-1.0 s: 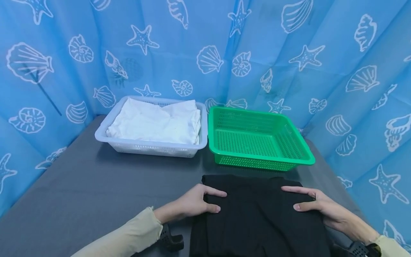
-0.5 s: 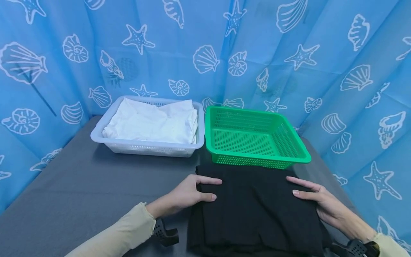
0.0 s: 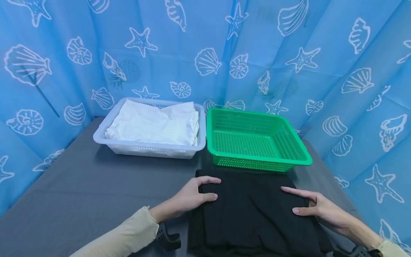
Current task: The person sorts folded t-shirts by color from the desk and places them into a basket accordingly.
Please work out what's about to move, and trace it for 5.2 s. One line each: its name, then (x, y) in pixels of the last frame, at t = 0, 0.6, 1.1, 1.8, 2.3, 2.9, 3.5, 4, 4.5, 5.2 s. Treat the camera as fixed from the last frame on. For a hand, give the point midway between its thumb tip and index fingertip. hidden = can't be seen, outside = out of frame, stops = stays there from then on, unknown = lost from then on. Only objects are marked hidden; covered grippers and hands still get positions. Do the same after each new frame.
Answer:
folded black t-shirt: (257, 211) (257, 212) (257, 205) (252, 197) (247, 188) (247, 166) (256, 139) (261, 128) (251, 139) (251, 139)
left hand: (224, 189) (225, 195) (223, 183) (219, 171) (213, 159) (218, 143) (230, 118) (232, 111) (227, 114) (230, 169)
right hand: (293, 198) (292, 200) (295, 189) (294, 181) (296, 172) (294, 153) (297, 125) (300, 117) (296, 128) (303, 170)

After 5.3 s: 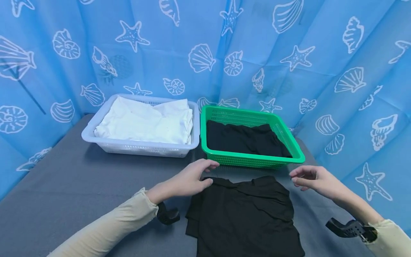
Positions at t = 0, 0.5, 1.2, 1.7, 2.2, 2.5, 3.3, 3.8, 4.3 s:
wrinkled folded black t-shirt: (246, 216) (246, 216) (246, 215) (243, 209) (243, 209) (244, 208) (258, 174) (262, 129) (256, 130)
left hand: (220, 172) (216, 187) (220, 192) (210, 182) (210, 182) (210, 182) (218, 152) (229, 107) (228, 110)
right hand: (294, 177) (287, 198) (275, 194) (275, 191) (273, 190) (275, 188) (303, 156) (303, 117) (288, 118)

